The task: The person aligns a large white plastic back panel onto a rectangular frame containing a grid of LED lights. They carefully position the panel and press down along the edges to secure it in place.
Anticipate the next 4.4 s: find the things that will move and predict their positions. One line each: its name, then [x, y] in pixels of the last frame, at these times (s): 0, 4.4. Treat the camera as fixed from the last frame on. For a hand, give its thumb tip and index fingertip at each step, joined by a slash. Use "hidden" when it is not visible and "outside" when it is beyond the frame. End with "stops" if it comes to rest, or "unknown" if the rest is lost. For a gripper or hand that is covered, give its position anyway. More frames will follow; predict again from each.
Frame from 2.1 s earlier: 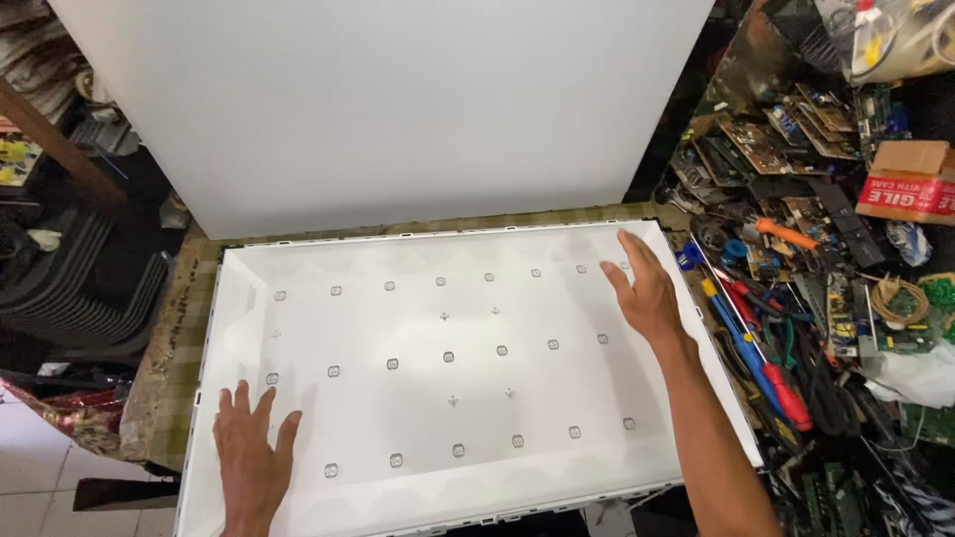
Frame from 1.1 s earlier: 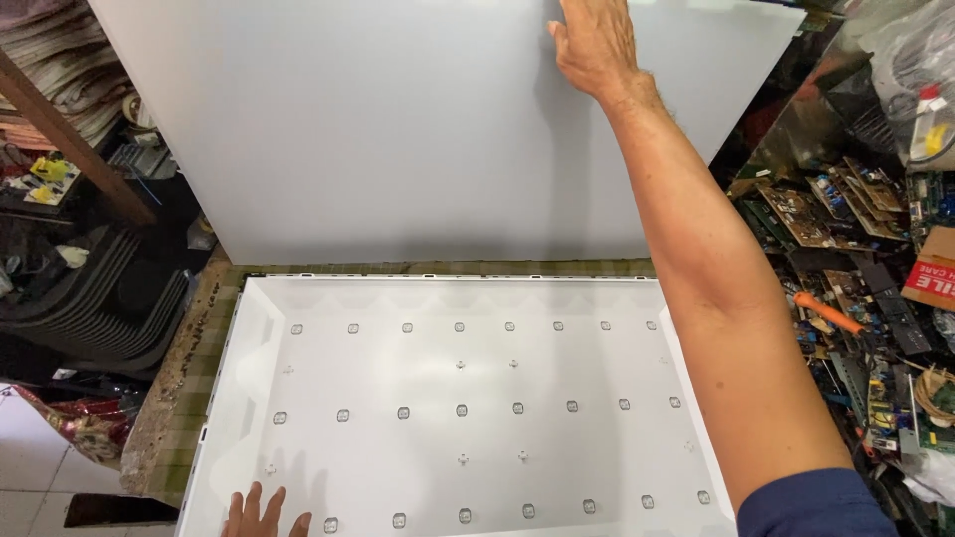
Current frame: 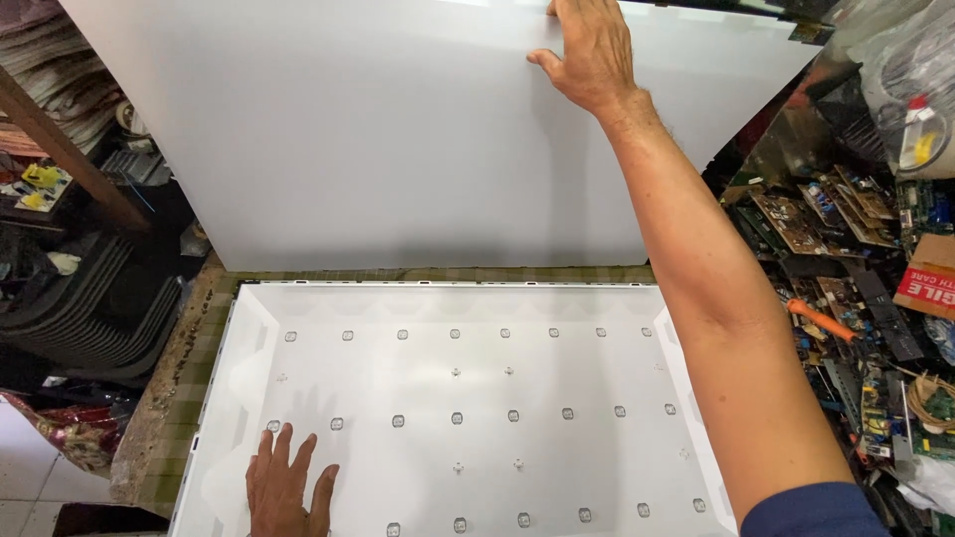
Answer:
large white plastic diffuser sheets: [430, 131] [486, 181]
right hand: [530, 55]/[557, 23] [734, 213]/[748, 205]

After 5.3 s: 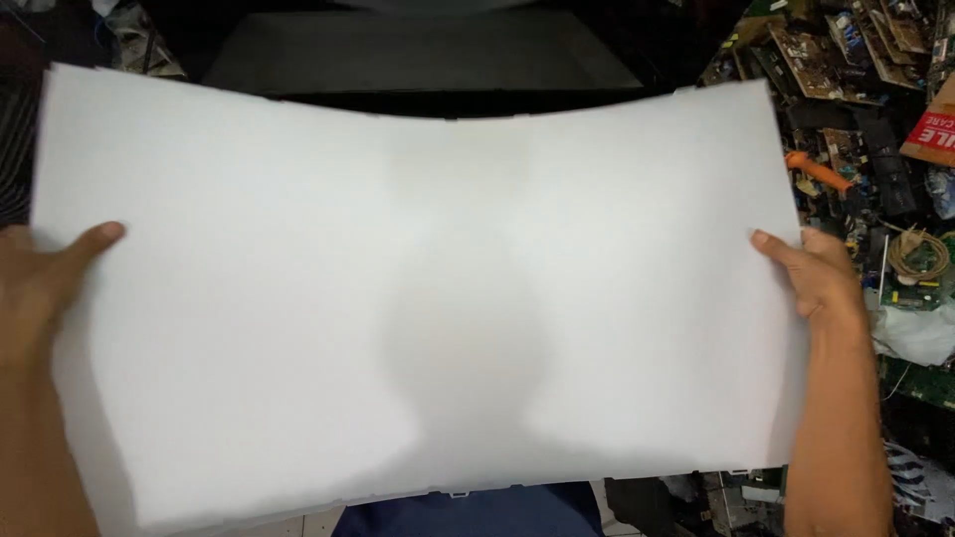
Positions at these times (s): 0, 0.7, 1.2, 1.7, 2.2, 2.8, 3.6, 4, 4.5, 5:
large white plastic diffuser sheets: [433, 298] [441, 312] [446, 282] [447, 283] [447, 285] [447, 285] [441, 288] [444, 288] [437, 290] [423, 298]
left hand: [118, 225]/[32, 228] [174, 246]/[140, 250] [188, 222]/[132, 253] [204, 236]/[152, 258] [189, 229]/[147, 233] [195, 248]/[168, 242] [347, 161]/[343, 141] [398, 157]/[394, 141] [410, 164]/[395, 141] [536, 287]/[527, 241]
right hand: [754, 234]/[765, 231] [728, 263]/[745, 259] [725, 236]/[749, 225] [701, 242]/[723, 234] [710, 242]/[731, 233] [698, 247]/[719, 237] [696, 251]/[715, 238] [696, 248]/[714, 234] [701, 253]/[718, 240] [699, 252]/[708, 254]

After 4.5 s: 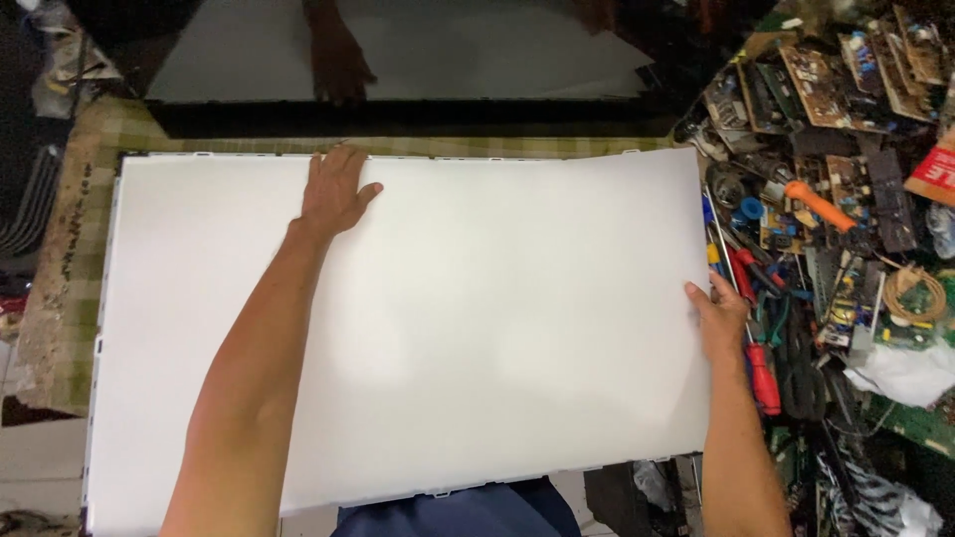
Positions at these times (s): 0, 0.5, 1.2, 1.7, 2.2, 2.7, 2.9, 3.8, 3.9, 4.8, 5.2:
large white plastic diffuser sheets: [410, 321] [396, 325] [441, 342] [467, 344] [588, 363] [589, 360] [633, 376] [579, 374] [576, 373] [551, 361] [556, 344]
left hand: [381, 183]/[364, 156] [515, 337]/[506, 287] [684, 515]/[727, 436] [679, 462]/[741, 427] [658, 446]/[669, 402] [614, 420]/[609, 391] [649, 430]/[641, 385] [592, 426]/[590, 393] [590, 423]/[589, 389] [569, 411]/[559, 390] [586, 411]/[576, 401]
right hand: [689, 285]/[708, 271] [687, 284]/[696, 284] [722, 276]/[703, 284] [712, 283]/[728, 303] [793, 314]/[762, 300] [733, 413]/[727, 406] [724, 396]/[719, 400] [738, 416]/[729, 399] [742, 435]/[720, 418] [638, 452]/[649, 497] [643, 451]/[631, 470]

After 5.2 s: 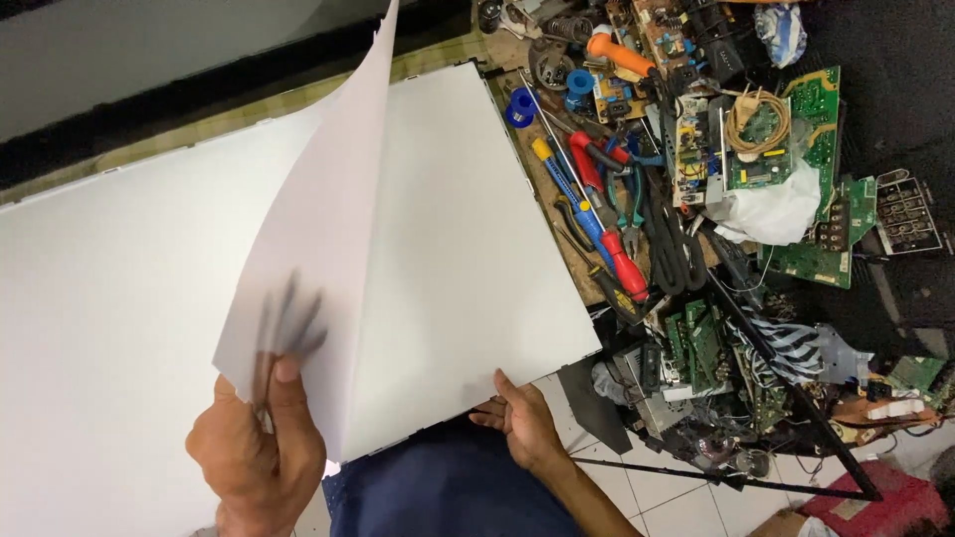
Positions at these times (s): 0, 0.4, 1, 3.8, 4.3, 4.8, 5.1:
large white plastic diffuser sheets: [209, 313] [210, 314] [212, 307] [244, 336] [220, 349] [192, 364] [190, 356]
left hand: [276, 373]/[279, 364] [286, 371]/[294, 386] [308, 350]/[292, 302] outside outside outside outside
right hand: [497, 372]/[492, 395] [496, 374]/[477, 410] [588, 322]/[595, 312] unknown

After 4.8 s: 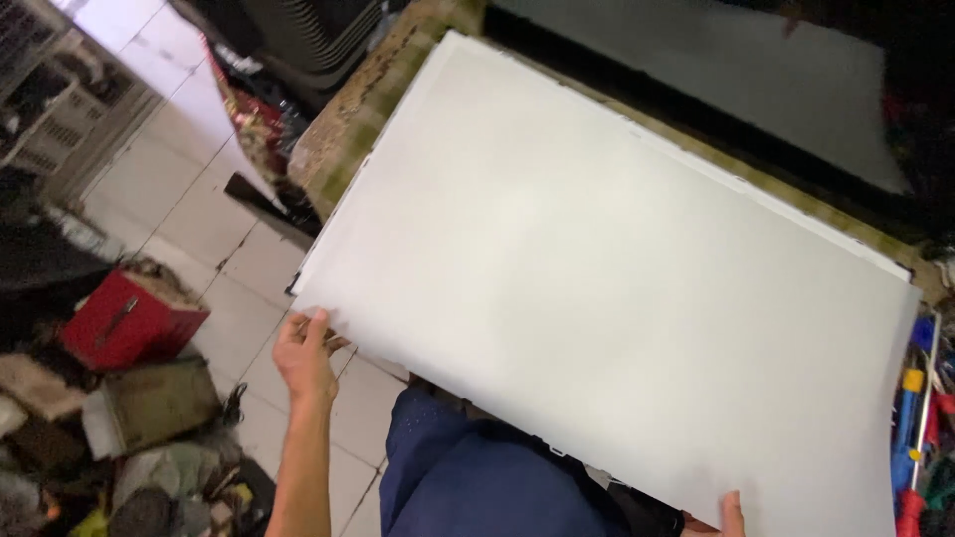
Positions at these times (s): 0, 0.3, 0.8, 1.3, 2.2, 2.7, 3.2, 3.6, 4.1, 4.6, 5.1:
large white plastic diffuser sheets: [597, 298] [605, 294] [603, 289] [604, 283] [612, 286] [604, 281] [617, 287] [603, 283] stops
left hand: [323, 310]/[318, 309] [306, 265]/[303, 255] [366, 186]/[347, 189] [363, 179]/[353, 170] [356, 176]/[349, 157] [360, 178]/[355, 161] [359, 173]/[352, 151] [360, 183]/[355, 164] [359, 180]/[354, 164] [364, 178]/[351, 169] [372, 173]/[358, 162]
right hand: [737, 492]/[729, 491] [727, 486]/[728, 474] [730, 483]/[741, 470] [735, 491]/[757, 485] [769, 516]/[805, 510] [747, 507]/[754, 495] [759, 512]/[792, 506] [775, 519]/[775, 501] outside [861, 520]/[870, 522] [863, 493]/[875, 496]

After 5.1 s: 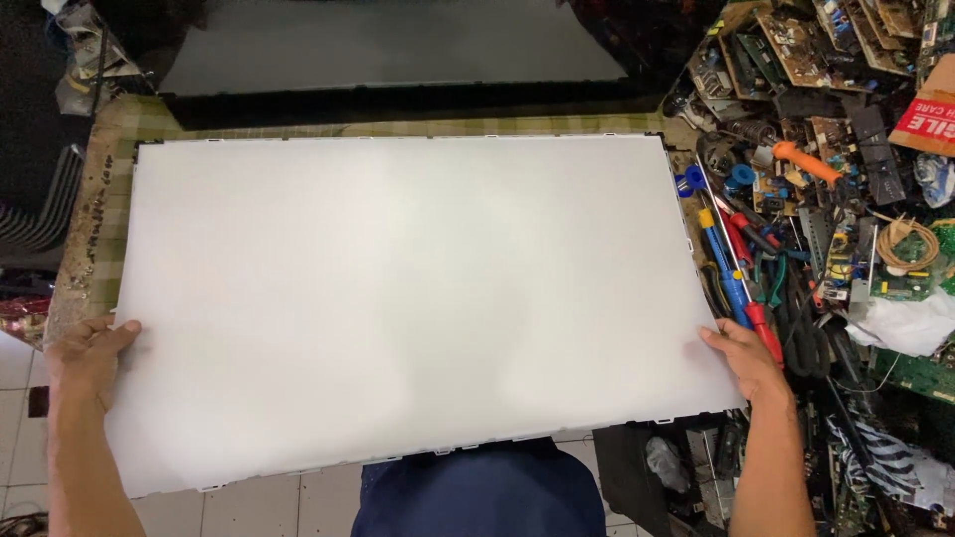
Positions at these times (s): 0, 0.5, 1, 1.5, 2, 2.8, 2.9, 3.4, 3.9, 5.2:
large white plastic diffuser sheets: [415, 288] [431, 292] [431, 291] [433, 289] [439, 296] [420, 294] [418, 290] [418, 293] [430, 294] [421, 297]
left hand: [139, 325]/[119, 321] [137, 323]/[119, 317] [113, 316]/[93, 308] [96, 309]/[73, 302] [121, 324]/[99, 318] [127, 314]/[107, 312] [120, 312]/[102, 309] [104, 313]/[87, 316] [123, 324]/[101, 319] [135, 317]/[115, 317]
right hand: [703, 330]/[719, 322] [698, 311]/[701, 316] [716, 313]/[720, 316] [746, 310]/[747, 311] [752, 316]/[755, 318] [707, 314]/[713, 311] [710, 312]/[715, 310] [735, 304]/[737, 305] [722, 329]/[729, 326] [701, 322]/[704, 317]

